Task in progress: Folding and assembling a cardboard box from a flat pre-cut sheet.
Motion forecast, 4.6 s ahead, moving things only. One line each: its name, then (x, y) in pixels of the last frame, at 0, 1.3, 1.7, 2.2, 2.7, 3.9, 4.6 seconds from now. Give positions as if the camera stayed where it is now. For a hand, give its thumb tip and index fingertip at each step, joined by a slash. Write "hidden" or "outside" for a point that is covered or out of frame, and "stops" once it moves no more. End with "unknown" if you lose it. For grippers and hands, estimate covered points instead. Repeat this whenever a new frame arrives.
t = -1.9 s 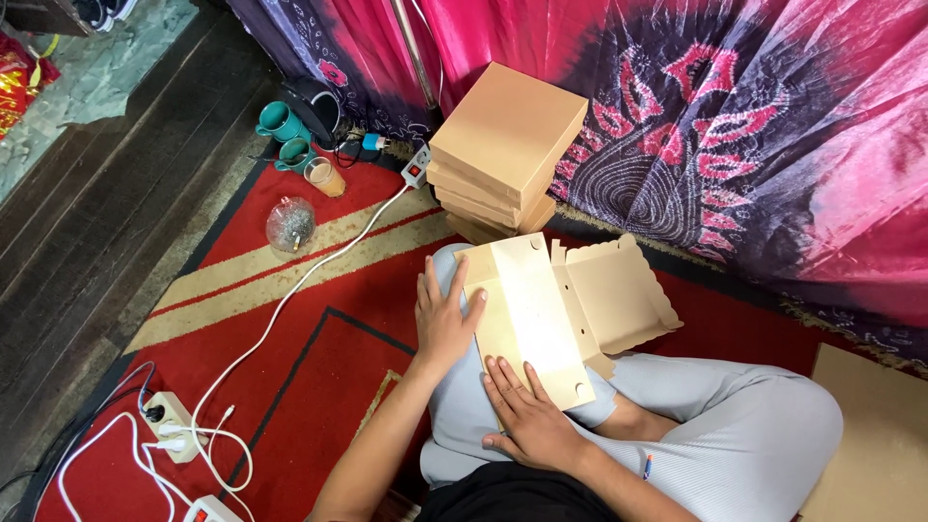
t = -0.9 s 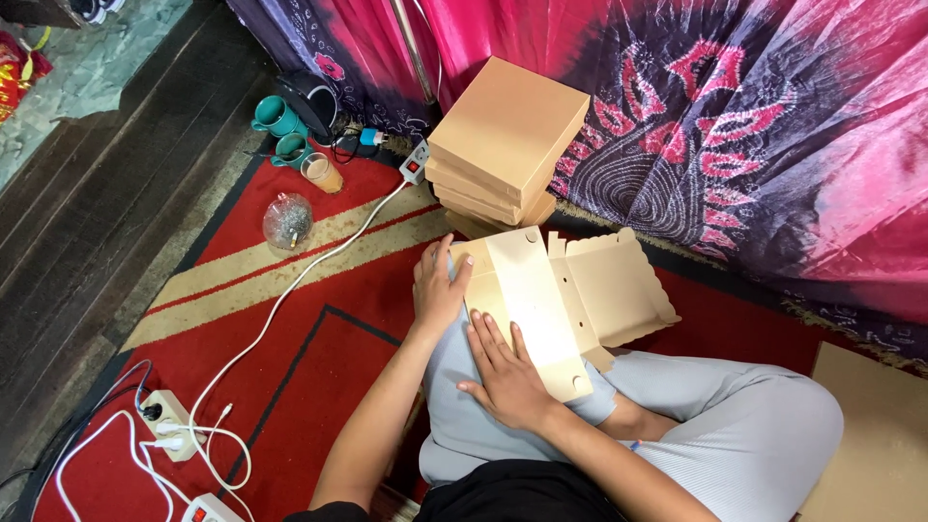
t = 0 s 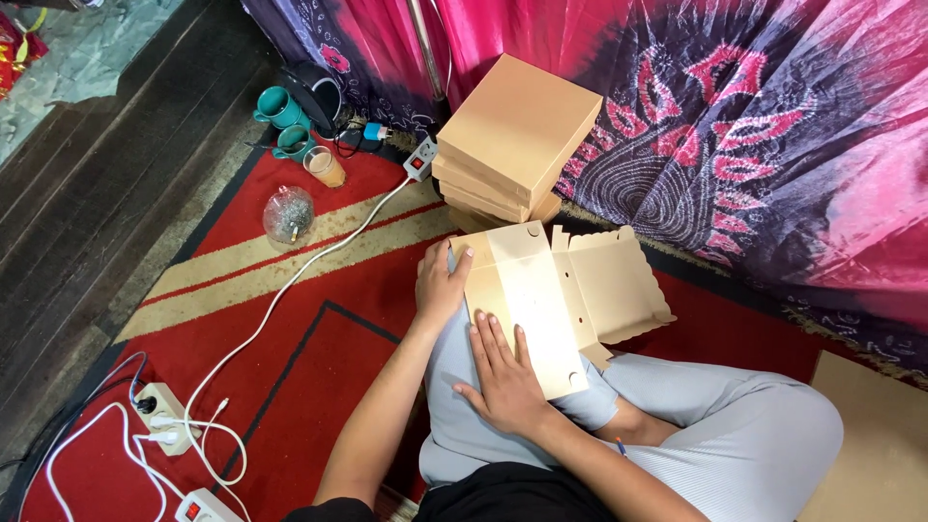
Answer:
right hand: (456, 383)/(475, 326) (497, 464)/(481, 407) (492, 419)/(485, 369) (458, 360)/(469, 306) (461, 376)/(469, 321) (473, 398)/(474, 343) (451, 359)/(465, 306)

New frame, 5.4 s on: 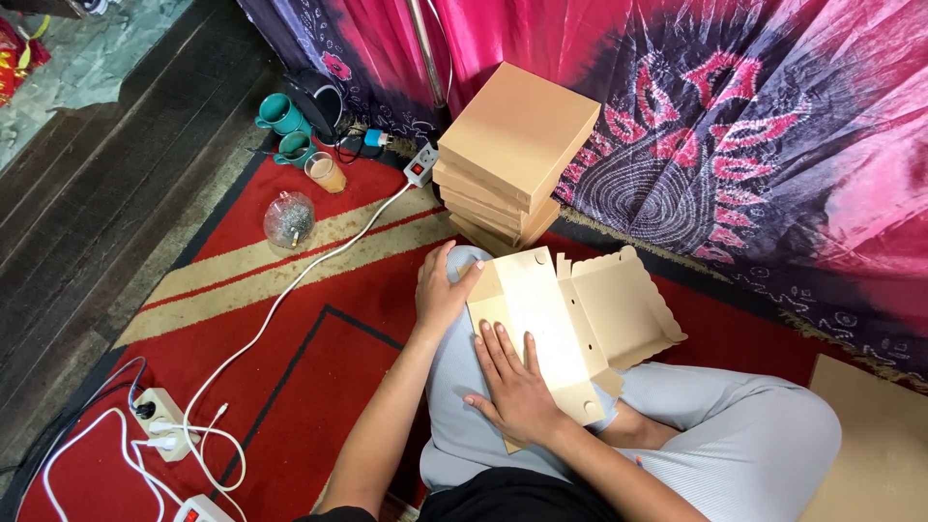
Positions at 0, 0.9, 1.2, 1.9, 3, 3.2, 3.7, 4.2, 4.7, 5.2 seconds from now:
left hand: (478, 267)/(452, 244) (482, 264)/(456, 244) (482, 265)/(457, 244) (477, 263)/(451, 243) (477, 267)/(452, 245) (477, 267)/(452, 245) (480, 294)/(447, 252) (482, 333)/(447, 288) (473, 271)/(452, 242) (485, 343)/(450, 299)
right hand: (466, 396)/(478, 337) (450, 361)/(466, 305) (455, 379)/(469, 322) (501, 457)/(489, 398) (469, 385)/(476, 327) (476, 403)/(484, 342) (482, 410)/(488, 351) stops

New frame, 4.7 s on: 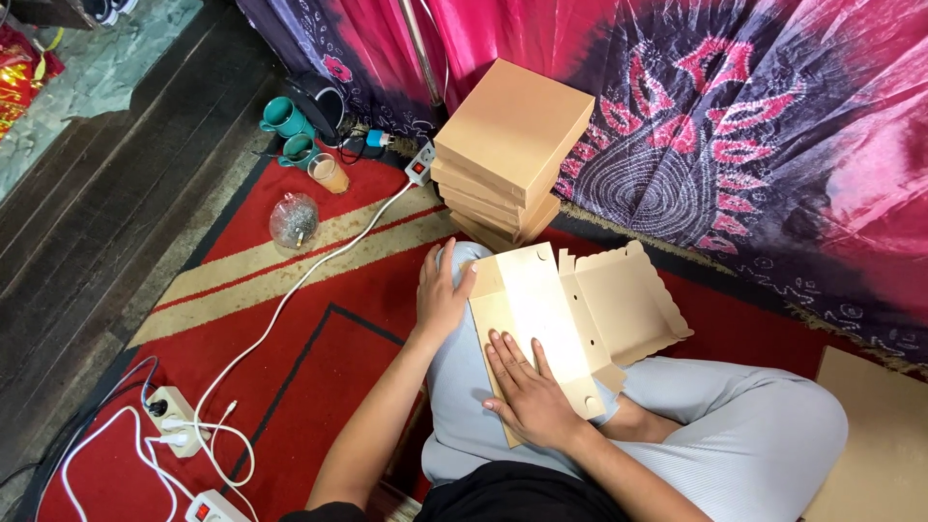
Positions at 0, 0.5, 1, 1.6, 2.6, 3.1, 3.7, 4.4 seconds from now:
left hand: (473, 269)/(452, 241) (486, 341)/(450, 297) (470, 276)/(442, 246) (486, 329)/(450, 288) (485, 330)/(449, 286) (475, 287)/(446, 251) (482, 334)/(446, 290) (482, 299)/(445, 260)

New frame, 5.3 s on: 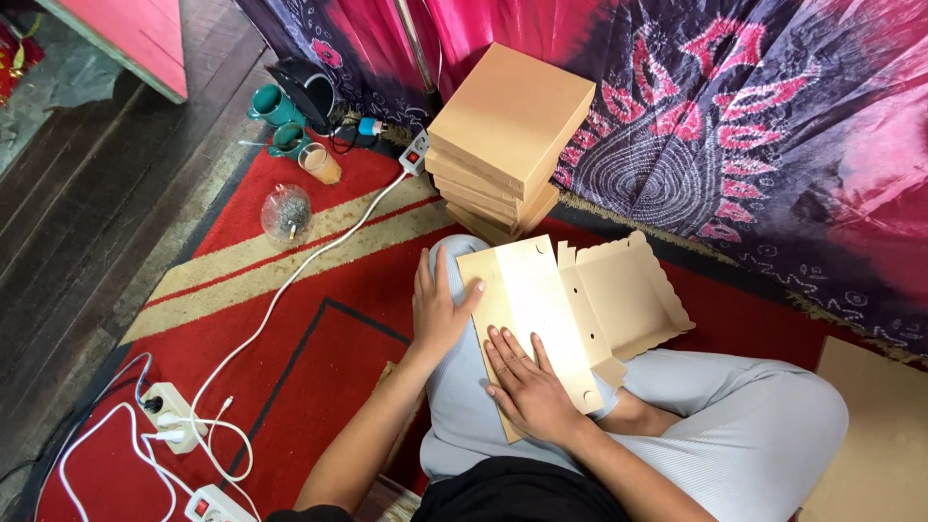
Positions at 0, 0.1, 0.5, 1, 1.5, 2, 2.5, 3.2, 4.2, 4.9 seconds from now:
left hand: (481, 287)/(441, 247) (486, 309)/(443, 263) (484, 308)/(442, 264) (486, 307)/(444, 261) (481, 306)/(443, 262) (485, 319)/(446, 273) (478, 289)/(442, 250) (486, 346)/(448, 299) (490, 306)/(451, 256) (502, 371)/(466, 314)
right hand: (488, 388)/(488, 342) (488, 389)/(488, 342) (486, 388)/(487, 341) (493, 382)/(487, 340) (493, 381)/(488, 340) (492, 381)/(488, 339) (493, 381)/(488, 339) (504, 380)/(492, 337) (515, 374)/(496, 332) (510, 369)/(500, 332)

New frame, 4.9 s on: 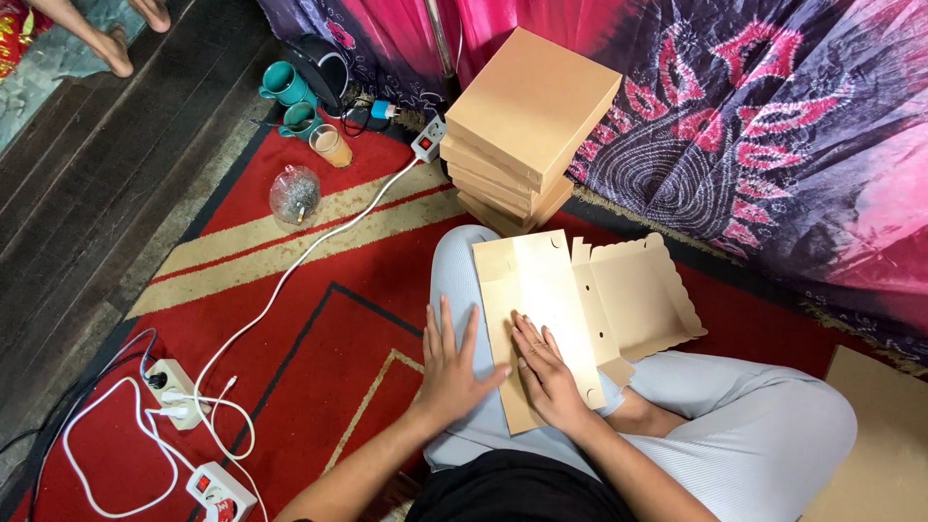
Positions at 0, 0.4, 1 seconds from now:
left hand: (510, 365)/(476, 306) (517, 395)/(483, 329) (500, 314)/(475, 269)

